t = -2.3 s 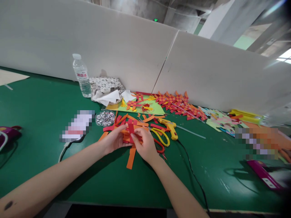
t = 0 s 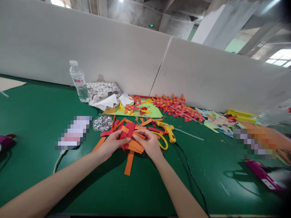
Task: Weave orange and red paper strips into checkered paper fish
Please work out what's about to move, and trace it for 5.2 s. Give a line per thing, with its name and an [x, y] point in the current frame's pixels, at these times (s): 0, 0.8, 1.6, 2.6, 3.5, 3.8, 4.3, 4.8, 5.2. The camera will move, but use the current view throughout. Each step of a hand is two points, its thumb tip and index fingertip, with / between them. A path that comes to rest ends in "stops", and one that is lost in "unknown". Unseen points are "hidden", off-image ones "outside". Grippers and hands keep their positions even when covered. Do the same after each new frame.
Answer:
orange and red woven paper piece: [131, 138] [126, 141] [127, 142] [126, 140] [128, 135] [129, 135] [128, 134] [132, 137] [133, 136]
left hand: [133, 139]/[132, 134] [129, 133]/[128, 132] [130, 134]/[131, 133] [128, 132]/[128, 131] [128, 131]/[127, 129] [129, 131]/[127, 129] [127, 130]/[126, 128] [131, 137]/[128, 136] [132, 138]/[129, 134]
right hand: [135, 135]/[135, 133] [130, 141]/[131, 136] [129, 144]/[133, 135] [131, 144]/[134, 130] [132, 139]/[134, 130] [136, 136]/[141, 127] [132, 136]/[133, 130] [132, 137]/[134, 133] [134, 137]/[136, 132]

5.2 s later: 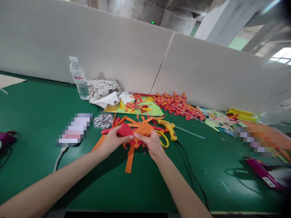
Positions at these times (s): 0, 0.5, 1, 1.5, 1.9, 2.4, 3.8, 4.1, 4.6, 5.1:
orange and red woven paper piece: [135, 134] [137, 133] [137, 132] [136, 131] [137, 134] [136, 136] [130, 134] stops
left hand: [134, 136]/[131, 132] [130, 132]/[127, 130] [129, 128]/[126, 125] [132, 135]/[131, 130] [131, 132]/[128, 133] [130, 132]/[127, 131] unknown
right hand: [136, 134]/[138, 130] [137, 133]/[140, 128] [138, 132]/[142, 124] [135, 134]/[138, 130] [136, 134]/[141, 124] [137, 134]/[143, 122] [135, 135]/[143, 119] [135, 136]/[142, 120] [135, 134]/[141, 121] [135, 135]/[139, 123]

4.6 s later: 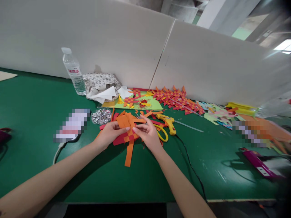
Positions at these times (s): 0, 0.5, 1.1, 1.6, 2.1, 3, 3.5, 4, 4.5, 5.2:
orange and red woven paper piece: [127, 129] [128, 129] [132, 132] [136, 132] [138, 135] [137, 134] [137, 134] [135, 131] [134, 132] [130, 130]
left hand: [130, 128]/[130, 125] [130, 129]/[130, 126] [133, 134]/[130, 128] [131, 130]/[130, 129] [133, 136]/[131, 133] [132, 136]/[130, 132] [132, 135]/[129, 131] [132, 133]/[129, 129] [132, 135]/[128, 131] [133, 135]/[134, 128]

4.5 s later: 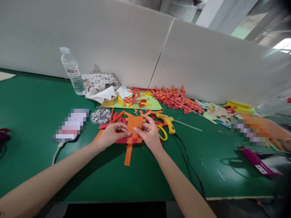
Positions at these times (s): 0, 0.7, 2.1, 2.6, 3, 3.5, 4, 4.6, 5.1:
orange and red woven paper piece: [133, 131] [129, 129] [123, 136] [109, 124] [109, 124] [117, 129] [123, 140] [123, 138] [135, 120]
red paper strip: hidden hidden hidden [131, 125] [131, 125] [133, 125] [143, 114] hidden hidden
left hand: [132, 134]/[128, 131] [133, 134]/[133, 128] [129, 128]/[127, 129] [114, 114]/[115, 116] [114, 114]/[113, 115] [122, 120]/[121, 120] [131, 134]/[130, 133] [130, 132]/[129, 130] [130, 126]/[128, 119]
right hand: [134, 128]/[141, 116] [134, 127]/[139, 117] [134, 131]/[132, 131] [139, 124]/[139, 122] [134, 131]/[130, 123] [140, 129]/[134, 126] [145, 119]/[148, 121] [127, 135]/[132, 137] [138, 124]/[143, 133]

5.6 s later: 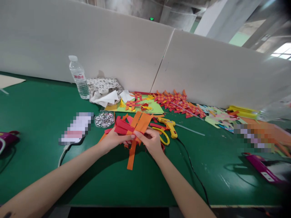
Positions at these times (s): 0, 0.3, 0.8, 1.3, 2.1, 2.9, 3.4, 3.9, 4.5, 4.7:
orange and red woven paper piece: [134, 127] [135, 130] [135, 128] [133, 128] [135, 132] [134, 132] [137, 134] [138, 136] [137, 134] [135, 128]
left hand: [135, 137]/[132, 137] [134, 139]/[132, 138] [134, 134]/[134, 129] [134, 135]/[134, 129] [135, 137]/[134, 135] [134, 133]/[134, 134] [135, 135]/[133, 132] [134, 139]/[135, 138] [133, 138]/[135, 134] [132, 134]/[132, 128]
right hand: [136, 132]/[136, 135] [140, 130]/[140, 133] [138, 131]/[138, 130] [141, 129]/[141, 130] [139, 130]/[140, 133] [136, 133]/[138, 136] [137, 133]/[138, 135] [136, 133]/[138, 135] [139, 130]/[139, 131] [148, 124]/[147, 123]

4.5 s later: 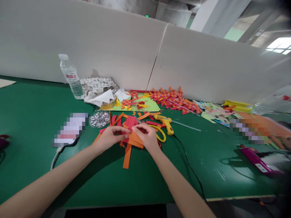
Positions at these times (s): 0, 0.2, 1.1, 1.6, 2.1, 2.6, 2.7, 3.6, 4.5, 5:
orange and red woven paper piece: [133, 133] [130, 127] [128, 126] [129, 127] [127, 129] [123, 128] [123, 128] [126, 127] [126, 123] [125, 123]
red paper strip: hidden [141, 116] [147, 115] [140, 114] [137, 114] [133, 114] [134, 114] [145, 117] stops
left hand: [129, 137]/[131, 132] [127, 132]/[128, 126] [126, 131]/[127, 125] [127, 133]/[128, 127] [126, 134]/[126, 125] [127, 132]/[123, 125] [127, 131]/[124, 125] [122, 127]/[125, 128] [124, 126]/[123, 124] [125, 127]/[122, 124]
right hand: [134, 128]/[134, 129] [143, 122]/[142, 120] [143, 125]/[145, 115] [135, 133]/[137, 117] [133, 136]/[134, 119] [129, 139]/[129, 120] [131, 138]/[130, 120] [135, 127]/[144, 115] [139, 125]/[148, 114] [139, 125]/[148, 114]

